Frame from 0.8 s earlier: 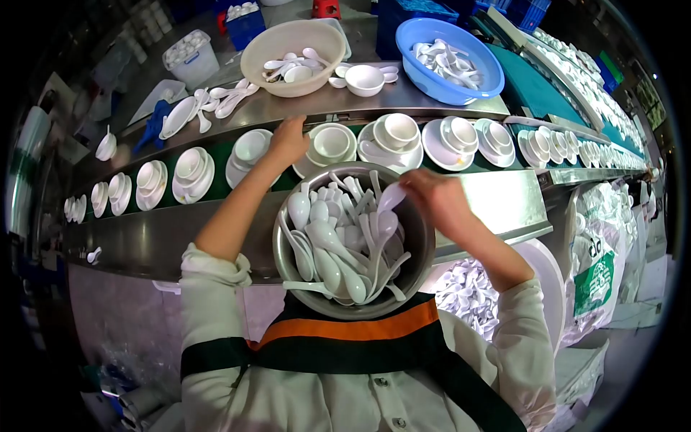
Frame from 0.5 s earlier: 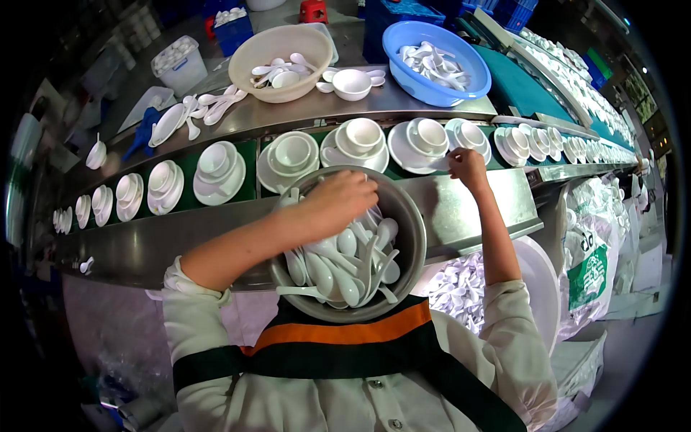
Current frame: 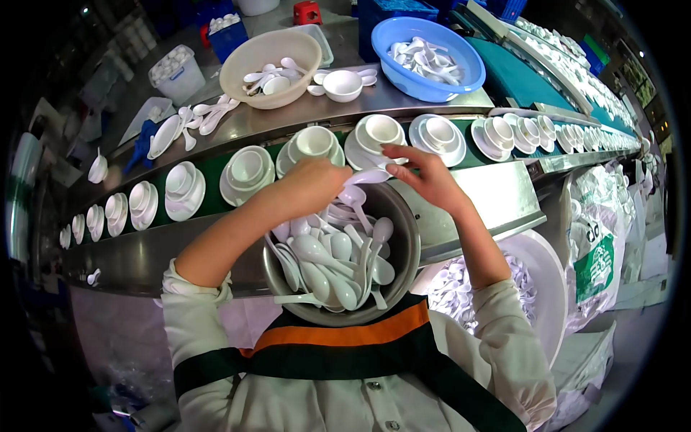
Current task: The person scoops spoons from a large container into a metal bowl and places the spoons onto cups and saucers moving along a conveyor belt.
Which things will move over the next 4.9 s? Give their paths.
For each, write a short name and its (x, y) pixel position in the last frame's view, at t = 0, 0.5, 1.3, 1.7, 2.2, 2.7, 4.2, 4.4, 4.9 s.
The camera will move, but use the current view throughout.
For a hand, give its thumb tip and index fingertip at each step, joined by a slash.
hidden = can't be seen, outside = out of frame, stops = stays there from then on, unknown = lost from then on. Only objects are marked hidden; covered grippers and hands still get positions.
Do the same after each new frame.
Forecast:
white soup spoon: (369, 176) (439, 129) hidden hidden hidden hidden hidden hidden hidden
white soup spoon: (354, 201) (344, 185) (413, 157) hidden hidden hidden hidden hidden hidden
white soup spoon: hidden hidden hidden (357, 186) (411, 150) hidden hidden hidden hidden
white soup spoon: hidden hidden hidden hidden hidden hidden (367, 187) (384, 178) (420, 160)
left hand: (338, 193)/(333, 186) (332, 186)/(329, 180) (353, 192)/(344, 180) (352, 169)/(343, 168) (357, 225)/(361, 219) (367, 177)/(357, 164) (364, 188)/(354, 188) (373, 201)/(360, 190) (342, 175)/(336, 167)
right hand: (391, 167)/(387, 151) (443, 138)/(442, 128) (429, 162)/(426, 163) (396, 175)/(390, 161) (404, 161)/(422, 162) (408, 182)/(403, 176) (391, 182)/(386, 160) (408, 176)/(404, 165) (425, 160)/(435, 147)

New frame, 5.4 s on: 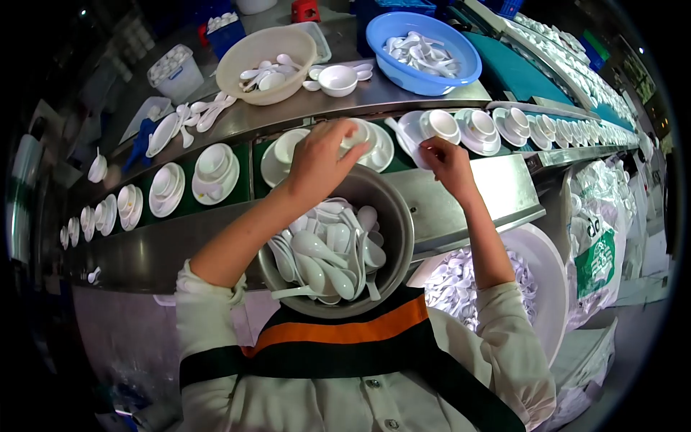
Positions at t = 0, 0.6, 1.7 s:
left hand: (362, 144)/(356, 132) (348, 211)/(340, 201) (362, 176)/(355, 158)
right hand: (425, 151)/(423, 149) (386, 196)/(379, 176) (425, 150)/(421, 146)

